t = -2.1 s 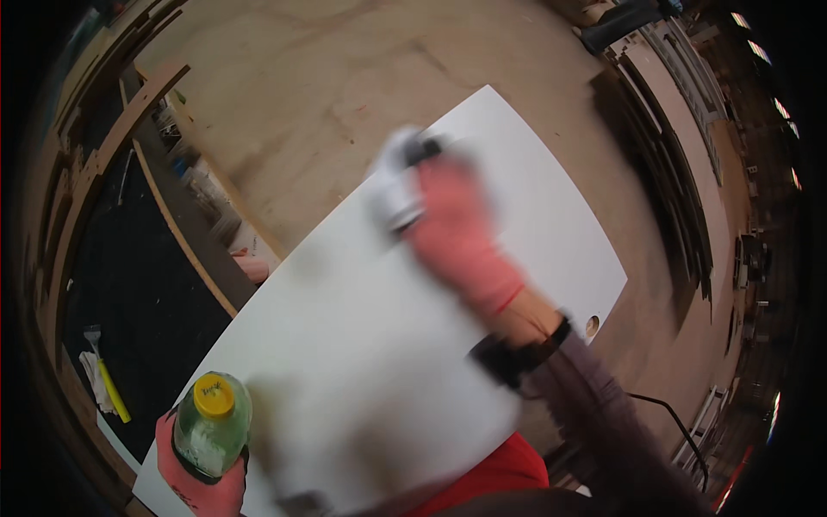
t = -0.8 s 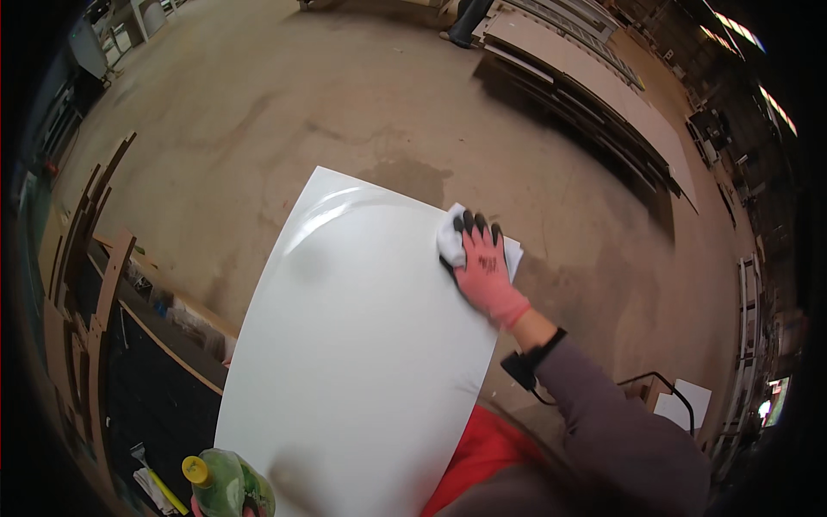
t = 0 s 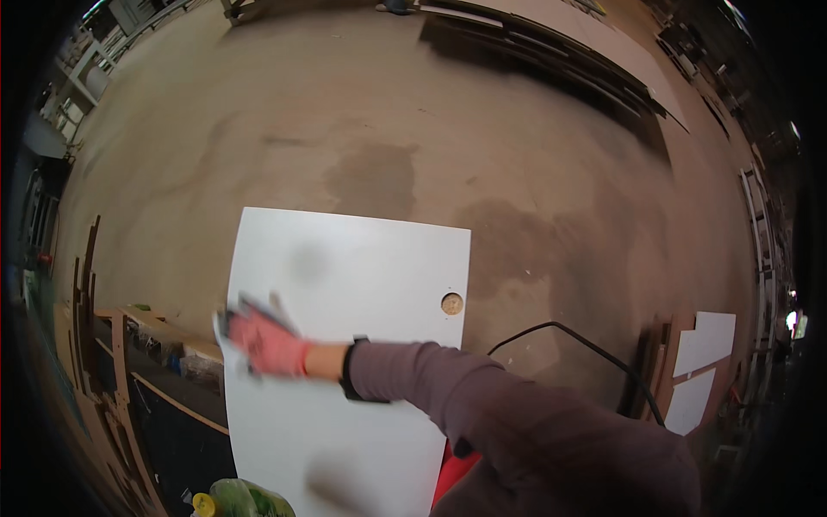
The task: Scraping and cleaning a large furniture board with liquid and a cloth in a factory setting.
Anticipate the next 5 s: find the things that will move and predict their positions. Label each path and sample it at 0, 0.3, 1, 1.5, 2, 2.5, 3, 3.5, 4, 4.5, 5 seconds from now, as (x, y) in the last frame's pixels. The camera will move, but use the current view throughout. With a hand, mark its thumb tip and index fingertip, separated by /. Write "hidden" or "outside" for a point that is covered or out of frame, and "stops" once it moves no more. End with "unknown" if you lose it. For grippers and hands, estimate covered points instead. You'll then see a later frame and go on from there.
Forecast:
white wiping cloth: (246, 336) (331, 252) (291, 303) (467, 225) (343, 322) (392, 199) (361, 250) (297, 328) (364, 258) (206, 335) (463, 234)
green plastic bottle with yellow cap: (246, 501) (252, 516) outside outside (298, 458) (297, 372) (291, 384) (267, 435) (253, 484) (253, 502) (259, 496)
left hand: outside/(231, 516) outside outside outside (317, 476)/(285, 462) (301, 394)/(277, 388) (293, 409)/(272, 400) (283, 451)/(252, 438) (270, 497)/(239, 486) (271, 515)/(235, 503) (272, 510)/(235, 497)
right hand: (246, 323)/(236, 327) (316, 279)/(314, 242) (268, 333)/(262, 293) (469, 213)/(451, 212) (354, 348)/(328, 323) (398, 173)/(380, 184) (361, 254)/(350, 229) (304, 349)/(282, 332) (358, 281)/(356, 246) (204, 351)/(195, 322) (454, 232)/(463, 221)

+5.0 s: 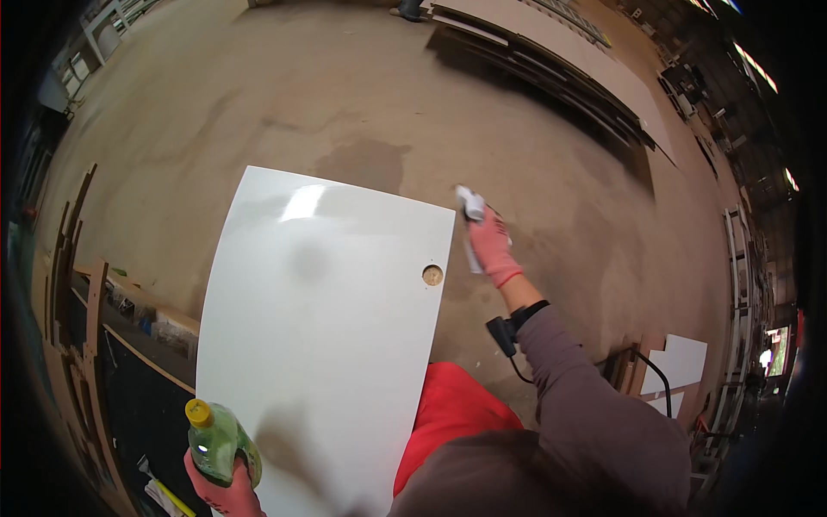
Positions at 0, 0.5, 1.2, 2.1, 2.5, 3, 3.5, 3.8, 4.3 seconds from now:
white wiping cloth: (474, 220) (355, 236) outside (233, 397) outside outside outside outside (272, 474)
green plastic bottle with yellow cap: (221, 443) outside outside outside outside outside outside outside outside
left hand: (233, 461)/(194, 440) outside outside outside unknown
right hand: (467, 216)/(476, 209) (362, 253)/(350, 223) outside (240, 411)/(232, 386) outside outside outside outside (261, 477)/(269, 466)

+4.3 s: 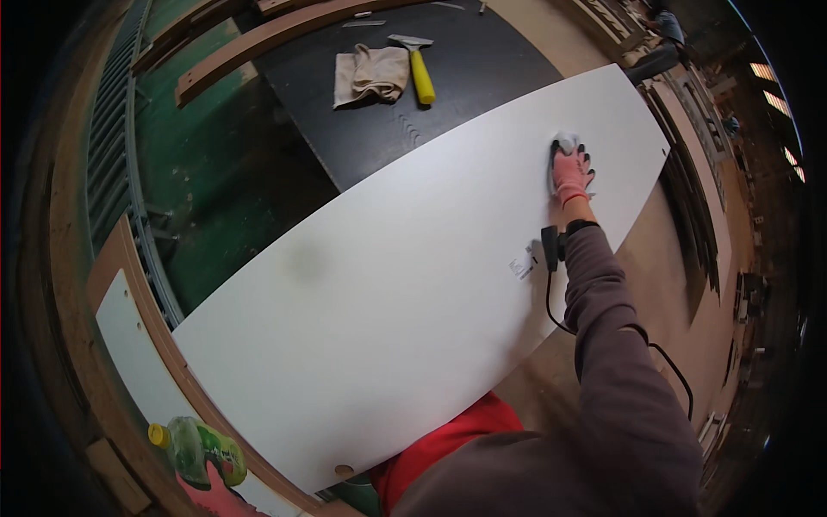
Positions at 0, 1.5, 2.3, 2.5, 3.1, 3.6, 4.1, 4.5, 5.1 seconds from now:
white wiping cloth: (566, 153) (227, 334) (207, 358) (293, 471) (319, 461) (546, 281) (255, 405) (394, 268) (371, 413)
green plastic bottle with yellow cap: (203, 451) (202, 458) (224, 508) outside (214, 482) (210, 480) (209, 481) (220, 500) (224, 475)
left hand: (205, 457)/(181, 457) (211, 471)/(182, 462) outside outside (218, 491)/(194, 481) (213, 490)/(188, 479) (212, 492)/(186, 482) (228, 509)/(203, 501) (228, 486)/(201, 471)
right hand: (559, 146)/(575, 144) (230, 345)/(225, 320) (219, 374)/(206, 354) (306, 479)/(287, 472) (330, 476)/(314, 456) (531, 287)/(553, 269) (254, 421)/(246, 391) (375, 270)/(397, 243) (367, 427)/(372, 400)

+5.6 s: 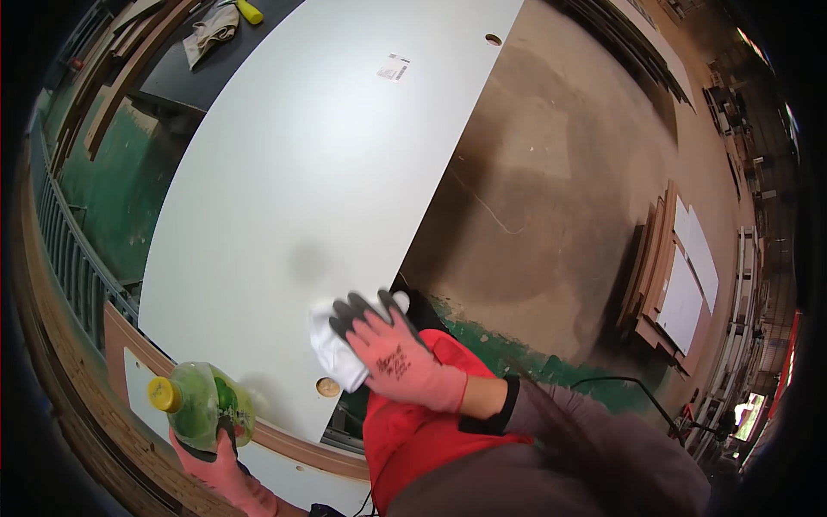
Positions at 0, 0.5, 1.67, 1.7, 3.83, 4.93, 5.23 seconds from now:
white wiping cloth: (344, 343) (365, 245) (441, 17) (423, 17) (285, 36) (321, 36) (319, 40)
green plastic bottle with yellow cap: (207, 406) (211, 404) (186, 340) (183, 333) (151, 291) (253, 69) (244, 69)
left hand: (216, 428)/(175, 409) (218, 424)/(177, 407) (191, 364)/(150, 353) (192, 354)/(151, 343) (168, 301)/(135, 291) (244, 92)/(229, 60) (248, 85)/(239, 55)
right hand: (362, 367)/(350, 329) (365, 265)/(367, 218) (423, 22)/(434, 6) (412, 19)/(420, 4) (288, 45)/(289, 34) (330, 11)/(304, 26) (326, 23)/(298, 35)

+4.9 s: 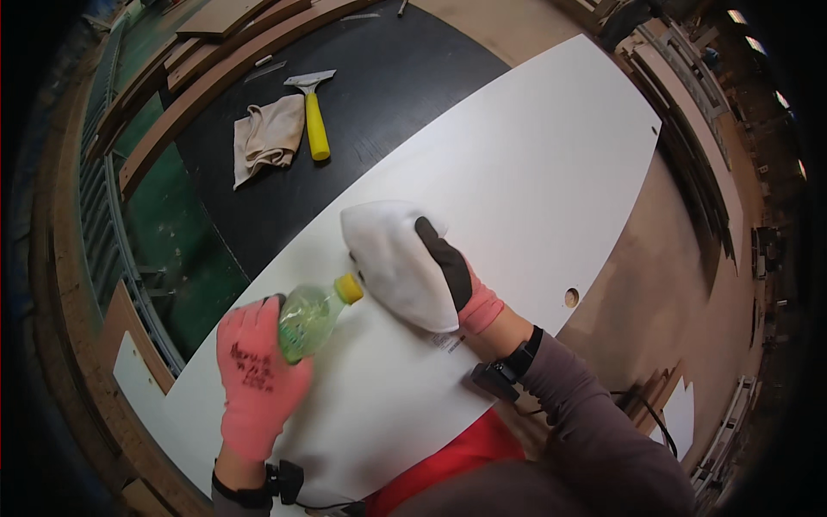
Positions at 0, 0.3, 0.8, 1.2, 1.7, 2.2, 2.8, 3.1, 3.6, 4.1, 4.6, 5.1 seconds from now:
white wiping cloth: (398, 261) (393, 281) (383, 287) (306, 303) (290, 253) (434, 131) (277, 280) (189, 405) (299, 264) (242, 294) (276, 500) (206, 439)
green plastic bottle with yellow cap: (308, 321) (298, 325) (293, 328) (218, 384) (206, 390) (217, 396) (198, 447) (195, 478) (192, 491) outside outside outside
left hand: (296, 346)/(280, 303) (301, 344)/(292, 304) (293, 353)/(276, 315) (238, 399)/(197, 378) (228, 411)/(183, 393) (237, 415)/(191, 398) (224, 456)/(188, 445) (216, 492)/(183, 486) (212, 499)/(186, 494) outside outside outside
right hand: (419, 227)/(383, 222) (408, 259)/(371, 250) (377, 290)/(354, 249) (318, 312)/(302, 278) (304, 268)/(297, 243) (421, 149)/(430, 125) (284, 303)/(279, 269) (194, 425)/(183, 409) (292, 276)/(305, 259) (258, 305)/(248, 283) (298, 510)/(269, 500) (221, 448)/(203, 434)

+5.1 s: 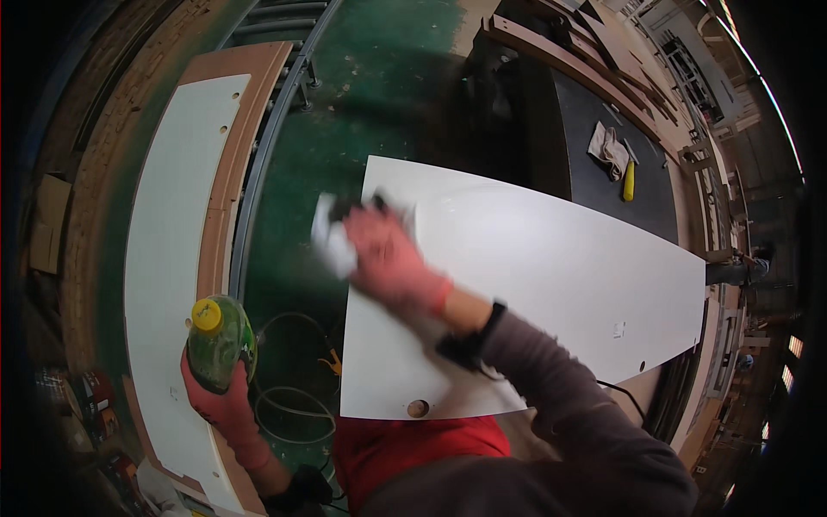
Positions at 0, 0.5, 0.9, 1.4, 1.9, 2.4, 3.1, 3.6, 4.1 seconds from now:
white wiping cloth: (346, 235) (362, 304) (578, 211) (676, 269) (609, 279) (674, 269) (643, 303) (645, 259) (669, 270)
green plastic bottle with yellow cap: (220, 340) (272, 290) (507, 187) (628, 168) (628, 153) stops
left hand: (236, 364)/(194, 336) (251, 308)/(214, 280) (429, 172)/(420, 131) (599, 156)/(590, 133) (600, 146)/(588, 122) (488, 156)/(466, 154) (506, 157)/(479, 159) (501, 156)/(476, 157) (496, 155)/(472, 158)
right hand: (354, 262)/(350, 228) (356, 344)/(347, 304) (573, 220)/(575, 208) (673, 266)/(678, 266) (607, 299)/(608, 271) (669, 271)/(673, 267) (637, 317)/(648, 293) (642, 268)/(644, 253) (665, 265)/(672, 261)

